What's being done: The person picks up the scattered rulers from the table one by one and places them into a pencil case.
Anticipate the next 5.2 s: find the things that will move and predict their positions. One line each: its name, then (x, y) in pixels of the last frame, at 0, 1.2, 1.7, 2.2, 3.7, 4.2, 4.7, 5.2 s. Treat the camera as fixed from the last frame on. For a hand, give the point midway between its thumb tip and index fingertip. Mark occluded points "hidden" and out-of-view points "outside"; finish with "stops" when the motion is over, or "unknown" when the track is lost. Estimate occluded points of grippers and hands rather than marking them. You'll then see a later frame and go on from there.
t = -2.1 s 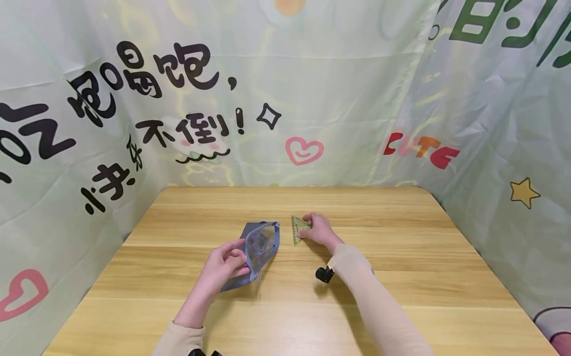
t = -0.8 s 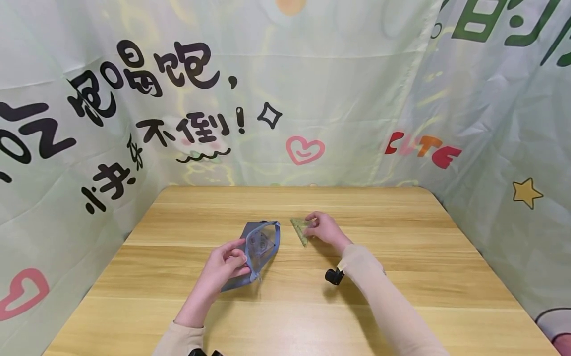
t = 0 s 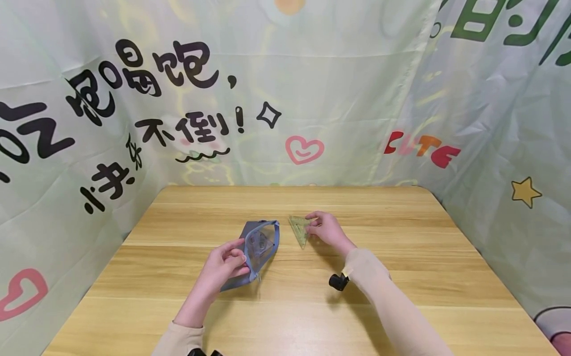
green transparent triangle ruler: (299, 227) (295, 231) (292, 233) (289, 236) (272, 238) (268, 239) stops
right hand: (310, 224) (306, 227) (305, 230) (302, 234) (285, 234) (281, 234) (279, 235) (277, 234)

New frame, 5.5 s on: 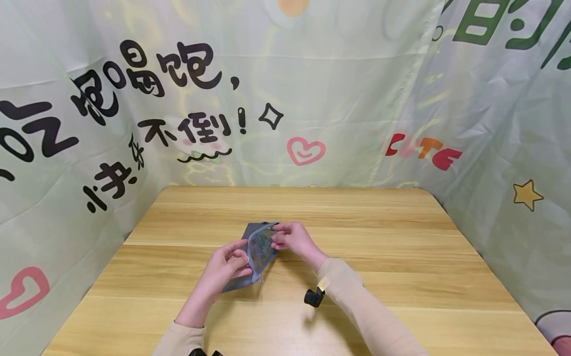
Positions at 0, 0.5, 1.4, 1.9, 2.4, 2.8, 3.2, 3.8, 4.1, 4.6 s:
blue mesh zipper pencil case: (254, 255) (255, 254) (257, 253) (259, 251) (261, 251) (263, 253) (263, 256) (268, 265) (270, 266) hidden
left hand: (253, 251) (252, 251) (256, 250) (260, 250) (267, 254) (272, 258) (276, 264) (287, 277) (291, 277) unknown
right hand: (276, 235) (275, 234) (289, 231) (303, 234) (314, 239) (323, 248) (332, 254) (346, 256) (347, 256) unknown

